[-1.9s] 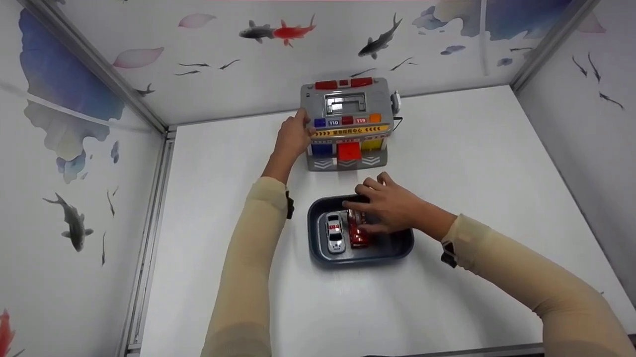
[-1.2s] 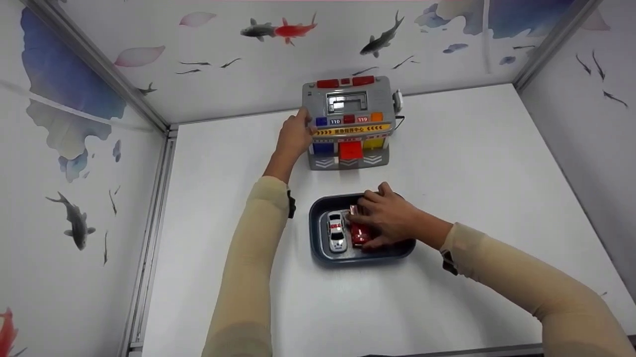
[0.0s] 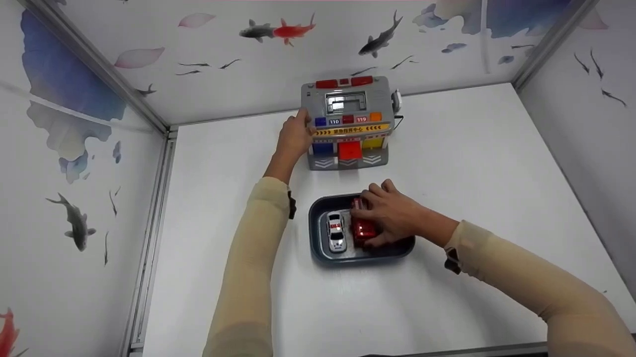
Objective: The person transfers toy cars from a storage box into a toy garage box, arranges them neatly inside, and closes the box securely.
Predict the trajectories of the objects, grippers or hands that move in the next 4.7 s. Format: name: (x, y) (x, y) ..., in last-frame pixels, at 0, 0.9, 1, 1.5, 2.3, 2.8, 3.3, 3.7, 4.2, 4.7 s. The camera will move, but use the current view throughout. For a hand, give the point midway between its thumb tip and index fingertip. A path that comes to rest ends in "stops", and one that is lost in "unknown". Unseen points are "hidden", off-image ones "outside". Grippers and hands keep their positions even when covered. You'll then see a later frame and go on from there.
red toy fire truck: (363, 221) (371, 196) (372, 193) (376, 178) (378, 166) (372, 169) (364, 172) (359, 175) (354, 174) (351, 172)
right hand: (361, 229) (368, 203) (369, 200) (373, 186) (377, 174) (371, 175) (364, 176) (358, 178) stops

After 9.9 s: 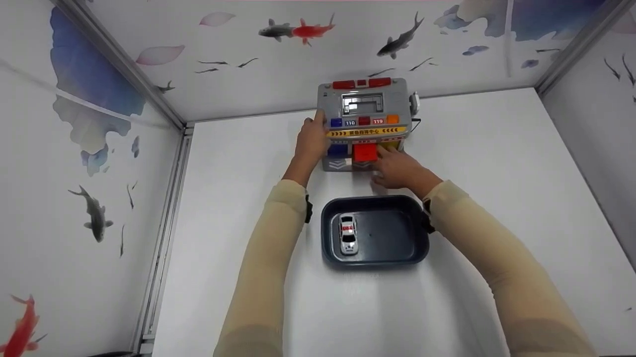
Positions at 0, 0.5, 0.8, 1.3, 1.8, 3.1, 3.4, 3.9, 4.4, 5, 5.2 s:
right hand: (376, 176) (378, 173) (378, 172) (383, 169) (373, 155) (364, 144) (362, 143) (363, 140) stops

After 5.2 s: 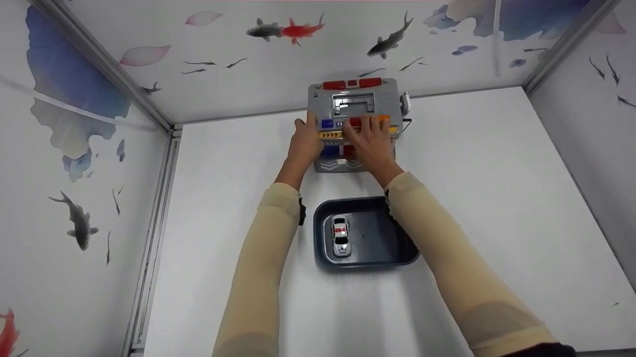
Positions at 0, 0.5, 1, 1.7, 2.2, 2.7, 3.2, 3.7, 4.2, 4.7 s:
right hand: (355, 136) (356, 133) (356, 136) (351, 143) (341, 144) (345, 154) (351, 160) (351, 160) (338, 155) (347, 176)

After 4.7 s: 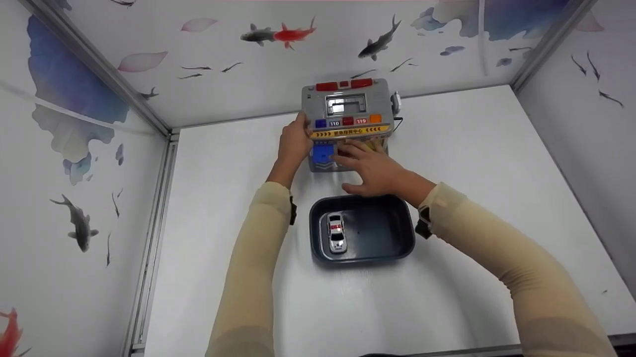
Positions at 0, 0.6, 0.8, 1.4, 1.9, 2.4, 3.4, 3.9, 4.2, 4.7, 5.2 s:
white toy police car: (336, 232) (336, 232) (336, 232) (336, 232) (337, 232) (336, 231) (343, 223) (348, 213) (349, 206) (352, 193) (353, 182)
right hand: (341, 174) (341, 202) (342, 210) (338, 227) (335, 240) (334, 240) (342, 232) (346, 223) (348, 215) (350, 202) (350, 190)

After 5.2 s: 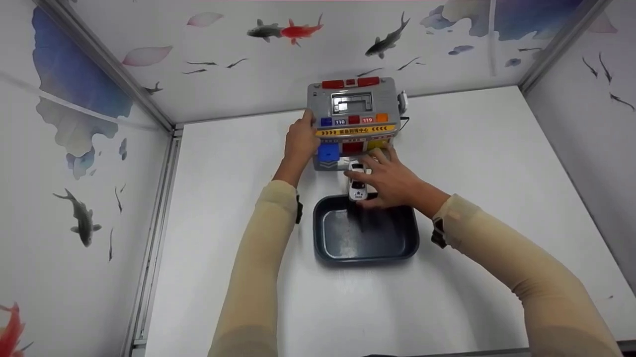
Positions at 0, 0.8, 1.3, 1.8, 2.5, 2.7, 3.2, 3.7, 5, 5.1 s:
white toy police car: (358, 181) (352, 175) (346, 171) (340, 171) (335, 176) (334, 175) (332, 174) (326, 171) stops
right hand: (355, 189) (349, 185) (345, 180) (341, 180) (334, 184) (333, 182) (333, 182) (335, 175) (337, 187) (336, 187)

